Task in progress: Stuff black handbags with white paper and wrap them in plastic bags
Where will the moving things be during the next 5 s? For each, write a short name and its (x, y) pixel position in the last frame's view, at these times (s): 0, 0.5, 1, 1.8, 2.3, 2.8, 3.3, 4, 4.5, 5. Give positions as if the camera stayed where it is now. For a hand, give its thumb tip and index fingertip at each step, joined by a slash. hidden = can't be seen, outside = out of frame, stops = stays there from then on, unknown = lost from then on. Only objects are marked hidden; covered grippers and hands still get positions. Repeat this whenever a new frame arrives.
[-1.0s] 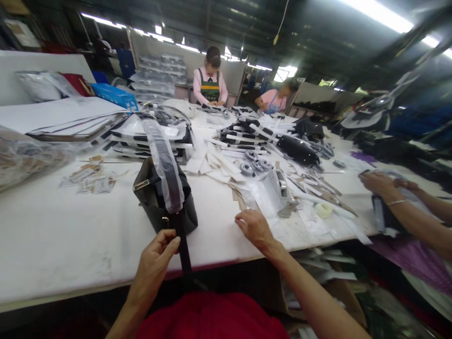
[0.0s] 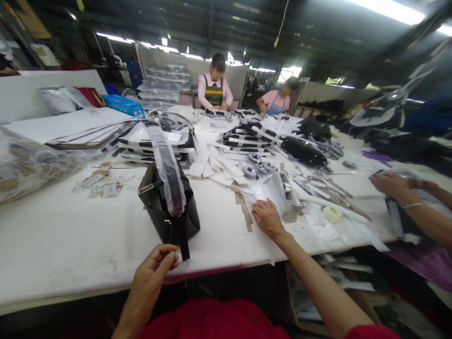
black handbag: (169, 205) (169, 205) (169, 205) (169, 205) (160, 208) (157, 209) (157, 208) (158, 208) (161, 199) (159, 196)
narrow clear plastic sleeve: (257, 198) (251, 200) (209, 279) (178, 288) (144, 311) (151, 303) (152, 298) (159, 294) (171, 277) (168, 261)
left hand: (176, 251)/(175, 250) (175, 253)/(175, 253) (210, 278)/(209, 250) (184, 269)/(181, 279) (149, 287)/(149, 297) (151, 298)/(152, 302) (154, 302)/(155, 304) (160, 294)/(159, 296) (171, 242)/(170, 251) (171, 223)/(167, 229)
right hand: (255, 211)/(252, 212) (253, 207)/(250, 208) (220, 272)/(217, 278) (189, 251)/(195, 255) (173, 263)/(179, 266) (166, 263)/(169, 265) (168, 264)/(172, 266) (166, 267)/(174, 273) (193, 235)/(189, 238) (177, 223)/(180, 229)

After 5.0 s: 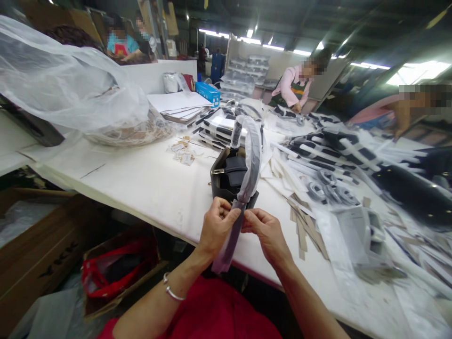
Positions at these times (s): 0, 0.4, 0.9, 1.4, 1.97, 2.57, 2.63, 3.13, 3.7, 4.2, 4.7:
black handbag: (232, 179) (231, 181) (229, 183) (230, 187) (230, 184) (225, 183) (225, 183) (226, 189) stops
narrow clear plastic sleeve: (230, 240) (230, 242) (233, 244) (235, 240) (225, 249) (227, 223) (225, 223) (222, 232) (225, 234) (225, 232) (228, 222)
small piece of clear tape: hidden hidden hidden hidden hidden hidden hidden hidden hidden (392, 279) (316, 249)
left hand: (238, 208)/(231, 211) (236, 216)/(231, 221) (237, 228)/(243, 219) (229, 250)/(236, 249) (238, 210)/(244, 224) (227, 214)/(227, 232) (227, 213)/(228, 230) (232, 215)/(230, 227) (232, 215)/(231, 223) (233, 214)/(231, 223) (233, 216)/(234, 228)
right hand: (246, 212)/(242, 217) (237, 206)/(242, 219) (238, 210)/(241, 219) (239, 204)/(243, 219) (239, 207)/(242, 222) (232, 210)/(233, 223) (232, 210)/(233, 223) (288, 212)/(283, 222) (394, 250)/(393, 259) (400, 279)/(404, 291) unknown

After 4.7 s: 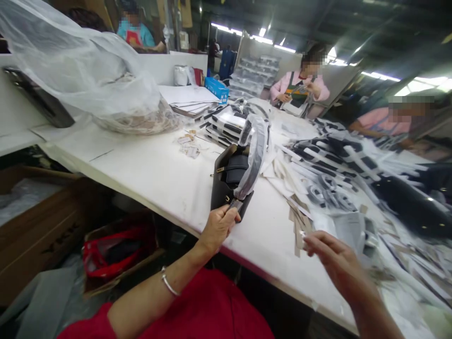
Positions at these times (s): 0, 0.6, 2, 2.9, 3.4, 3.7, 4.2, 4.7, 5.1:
narrow clear plastic sleeve: (232, 213) (228, 211) (227, 247) (228, 220) (221, 242) (224, 236) (225, 231) (231, 231) (227, 232)
small piece of clear tape: (313, 246) (232, 206) (237, 216) hidden hidden hidden hidden hidden hidden
left hand: (237, 208)/(237, 220) (234, 209)/(237, 222) (240, 216)/(241, 226) (235, 215)/(239, 225) (236, 216)/(238, 227) (232, 212)/(237, 227) (236, 219)/(237, 230) (235, 234)/(239, 249) (221, 254)/(225, 255)

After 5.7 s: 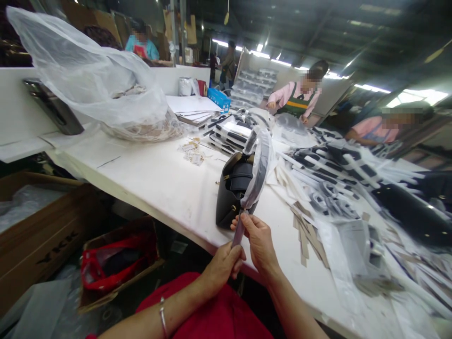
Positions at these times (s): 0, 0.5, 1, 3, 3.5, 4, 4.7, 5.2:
black handbag: (237, 189) (236, 190) (238, 191) (248, 196) stops
narrow clear plastic sleeve: (237, 237) (239, 230) (247, 230) (301, 232) (301, 232) (298, 228) (294, 228) (294, 228)
left hand: (242, 244)/(245, 257) (218, 246)/(222, 245) (220, 173)/(228, 171) (266, 161)/(263, 155) (252, 172)/(251, 166) (267, 172)/(261, 174) (257, 178)/(262, 173) (246, 174)/(254, 161)
right hand: (242, 214)/(237, 218) (237, 234)/(235, 226) (241, 226)/(234, 232) (285, 229)/(275, 234) (285, 228)/(276, 234) (284, 225)/(276, 228) (293, 220)/(290, 216) (271, 222)/(293, 203)

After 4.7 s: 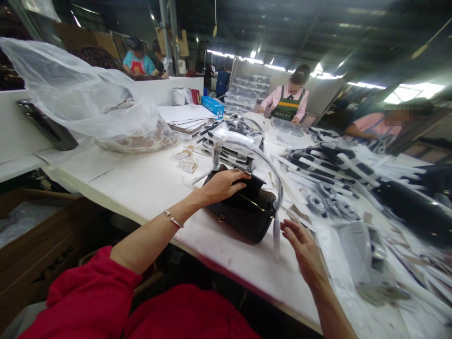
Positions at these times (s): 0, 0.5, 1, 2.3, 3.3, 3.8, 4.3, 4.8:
black handbag: (239, 206) (239, 206) (239, 205) (232, 214) (229, 219) stops
left hand: (244, 185)/(250, 180) (235, 182)/(241, 168) (246, 175)/(245, 174) (236, 194)/(237, 184) (224, 219)/(224, 220) (222, 221)/(221, 225) (221, 222)/(221, 224) (225, 246)/(228, 224)
right hand: (285, 227)/(284, 222) (263, 230)/(286, 209) (256, 220)/(262, 211) (224, 241)/(227, 212) (237, 218)/(232, 212) (230, 220)/(226, 220) (231, 217)/(227, 224) (236, 214)/(229, 214)

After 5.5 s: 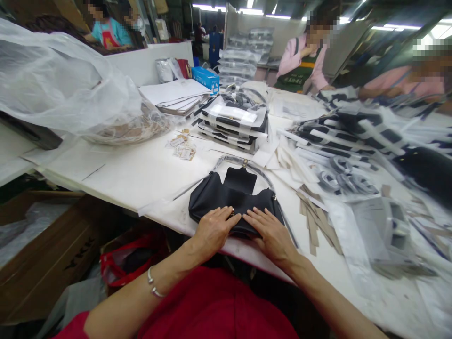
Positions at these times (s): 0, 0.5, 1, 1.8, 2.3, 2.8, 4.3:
left hand: (229, 227)/(240, 215) (216, 229)/(230, 215) (219, 217)/(229, 209) (212, 220)/(222, 205) (235, 211)/(241, 199) (236, 218)/(246, 206) (237, 216)/(246, 204)
right hand: (252, 232)/(243, 216) (245, 227)/(237, 221) (237, 230)/(228, 210) (228, 238)/(226, 210) (231, 231)/(233, 209) (242, 224)/(244, 206) (334, 179)/(336, 169)

